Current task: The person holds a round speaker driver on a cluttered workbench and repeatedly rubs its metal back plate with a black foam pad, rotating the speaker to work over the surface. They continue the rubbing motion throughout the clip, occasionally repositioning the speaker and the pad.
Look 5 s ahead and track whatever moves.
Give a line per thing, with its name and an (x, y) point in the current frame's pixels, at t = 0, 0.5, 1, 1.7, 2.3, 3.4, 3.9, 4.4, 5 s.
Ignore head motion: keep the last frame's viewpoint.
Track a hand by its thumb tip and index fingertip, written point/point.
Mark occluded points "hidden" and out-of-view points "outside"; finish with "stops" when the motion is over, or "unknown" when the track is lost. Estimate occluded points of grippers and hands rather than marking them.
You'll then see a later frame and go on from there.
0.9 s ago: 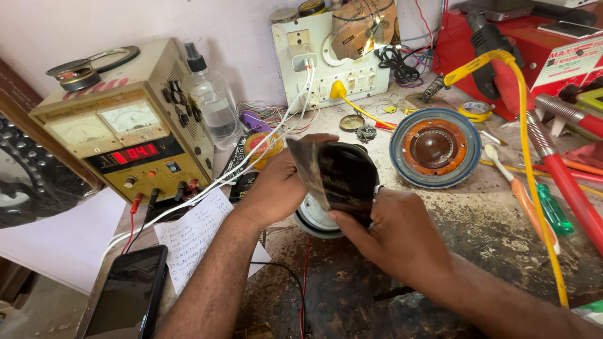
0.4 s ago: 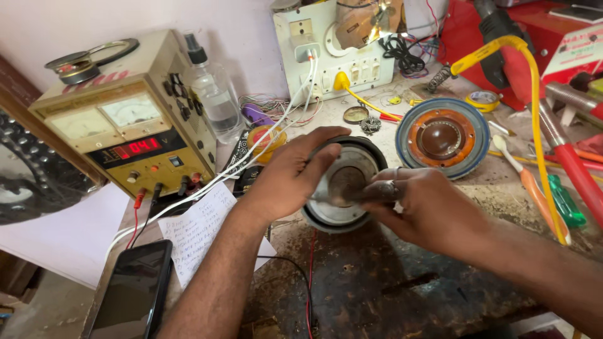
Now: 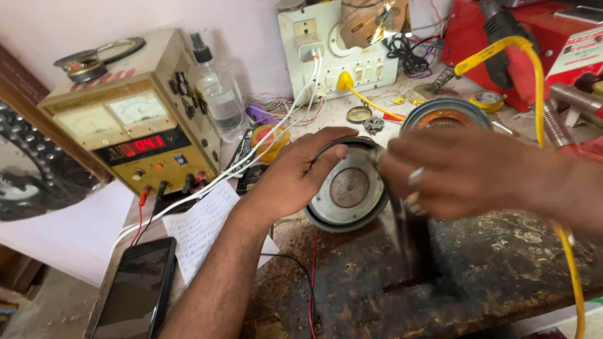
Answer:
black printed flexible card: (411, 235) (484, 137) (390, 166) (432, 149) (400, 247) (406, 166) (365, 271) (463, 169) (431, 179)
left hand: (345, 151)/(355, 134) (328, 149)/(340, 136) (328, 149)/(339, 135) (327, 148)/(334, 133) (330, 150)/(339, 132) (330, 156)/(341, 136) (333, 154)/(342, 135) (331, 162)/(344, 139) (336, 160)/(348, 138)
right hand: (424, 189)/(389, 166) (434, 198)/(432, 197) (389, 195)/(414, 207) (369, 199)/(379, 218) (359, 212)/(341, 197) (370, 199)/(378, 201) (345, 238)/(332, 220) (374, 205)/(382, 195) (376, 200)/(378, 191)

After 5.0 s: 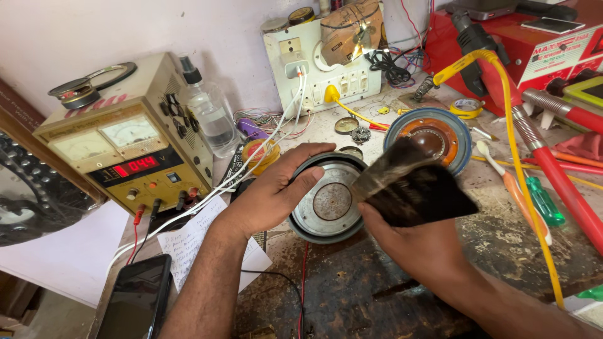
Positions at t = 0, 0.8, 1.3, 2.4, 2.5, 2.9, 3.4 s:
black printed flexible card: (415, 186) (404, 270) (436, 164) (423, 217) (419, 223) (353, 264) (322, 241)
right hand: (364, 209)/(365, 200) (351, 257)/(343, 246) (375, 211)/(384, 203) (387, 183)/(388, 173) (382, 208)/(374, 190) (383, 226)/(357, 199) (365, 211)/(343, 191)

